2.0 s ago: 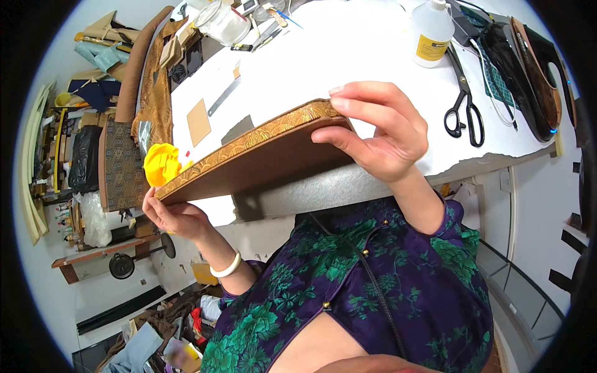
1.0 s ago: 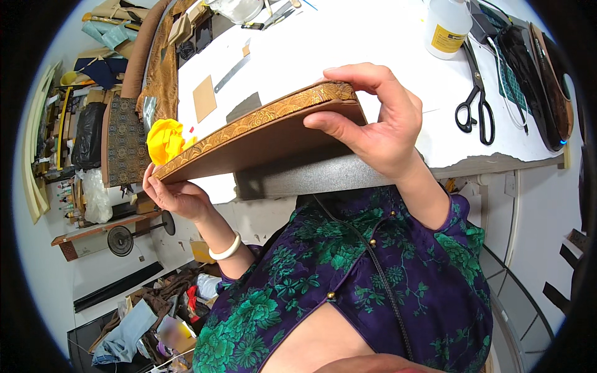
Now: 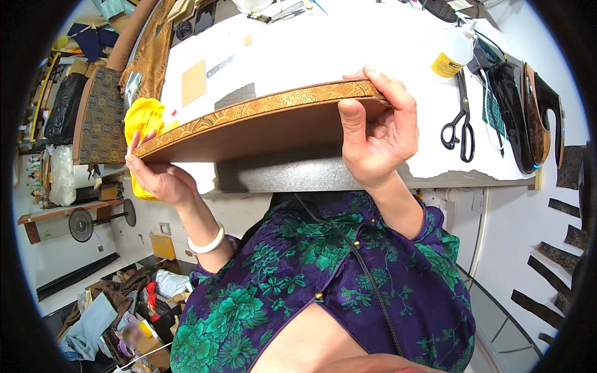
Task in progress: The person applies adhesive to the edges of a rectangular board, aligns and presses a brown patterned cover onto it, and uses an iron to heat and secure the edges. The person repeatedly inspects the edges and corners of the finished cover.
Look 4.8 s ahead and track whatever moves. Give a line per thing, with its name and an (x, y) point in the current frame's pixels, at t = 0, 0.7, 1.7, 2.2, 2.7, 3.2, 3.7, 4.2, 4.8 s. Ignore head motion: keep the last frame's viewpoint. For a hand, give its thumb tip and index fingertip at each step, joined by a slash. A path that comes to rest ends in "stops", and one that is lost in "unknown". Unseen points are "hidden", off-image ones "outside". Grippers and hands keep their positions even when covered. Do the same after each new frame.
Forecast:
brown fabric-covered board with gold patterned edge: (261, 129) (249, 136) (224, 147) (235, 144) (261, 127) (263, 112) (298, 148) (303, 154) (268, 164)
left hand: (125, 164)/(135, 134) (133, 158)/(142, 138) (149, 150)/(160, 131) (150, 159)/(156, 137) (132, 130)/(140, 113) (151, 55)/(168, 49) (286, 111)/(301, 103) (303, 155)/(292, 116) (302, 207)/(277, 137)
right hand: (331, 102)/(367, 73) (338, 111)/(366, 66) (399, 98)/(401, 61) (443, 107)/(415, 77) (365, 122)/(378, 93) (317, 163)/(337, 129) (338, 172)/(353, 168) (385, 126)/(399, 100) (316, 186)/(306, 162)

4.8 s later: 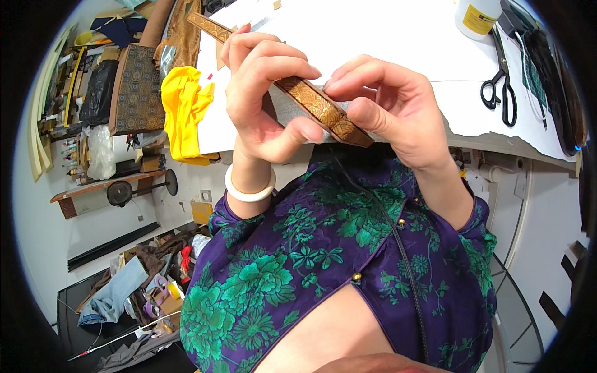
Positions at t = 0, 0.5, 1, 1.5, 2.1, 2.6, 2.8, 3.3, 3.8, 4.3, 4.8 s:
brown fabric-covered board with gold patterned edge: (294, 91) (284, 97) (255, 121) (291, 65) (305, 66) (309, 69) (318, 65) (324, 54) (317, 71) (338, 129) (336, 136)
left hand: (332, 139)/(306, 70) (335, 157)/(299, 85) (113, 146)/(142, 112) (175, 120)/(191, 91) (199, 113)/(207, 95) (196, 126)/(195, 103) (186, 129)/(196, 106) (176, 127)/(178, 104) (153, 101)/(174, 80) (190, 109)/(201, 92) (196, 114)/(208, 101)
right hand: (346, 112)/(336, 90) (331, 119)/(325, 98) outside outside outside outside outside outside/(413, 4) outside (410, 60)/(407, 37) (405, 64)/(396, 41)

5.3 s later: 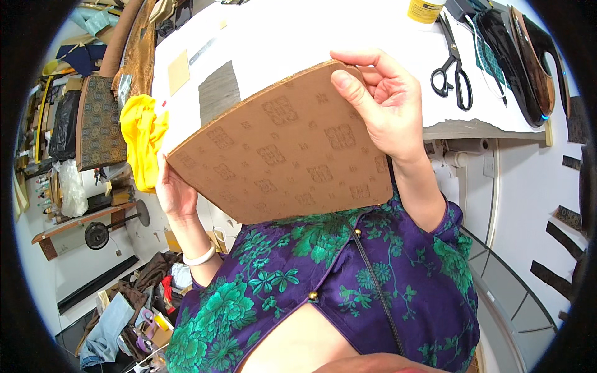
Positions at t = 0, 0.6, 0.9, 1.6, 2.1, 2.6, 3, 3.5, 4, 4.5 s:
brown fabric-covered board with gold patterned edge: (285, 151) (291, 152) (250, 113) (182, 72) (182, 67) (191, 61) (195, 45) (171, 109) (221, 62) (242, 57)
left hand: (159, 158)/(173, 141) (171, 158)/(183, 141) (152, 165)/(156, 151) (78, 117)/(95, 85) (86, 123)/(94, 96) (85, 110)/(103, 84) (85, 111)/(94, 93) (101, 59)/(110, 40) (139, 124)/(135, 122) (133, 121)/(139, 108)
right hand: (335, 76)/(332, 57) (331, 73)/(331, 59) (334, 98)/(335, 55) outside outside outside outside (138, 32)/(161, 15) outside outside

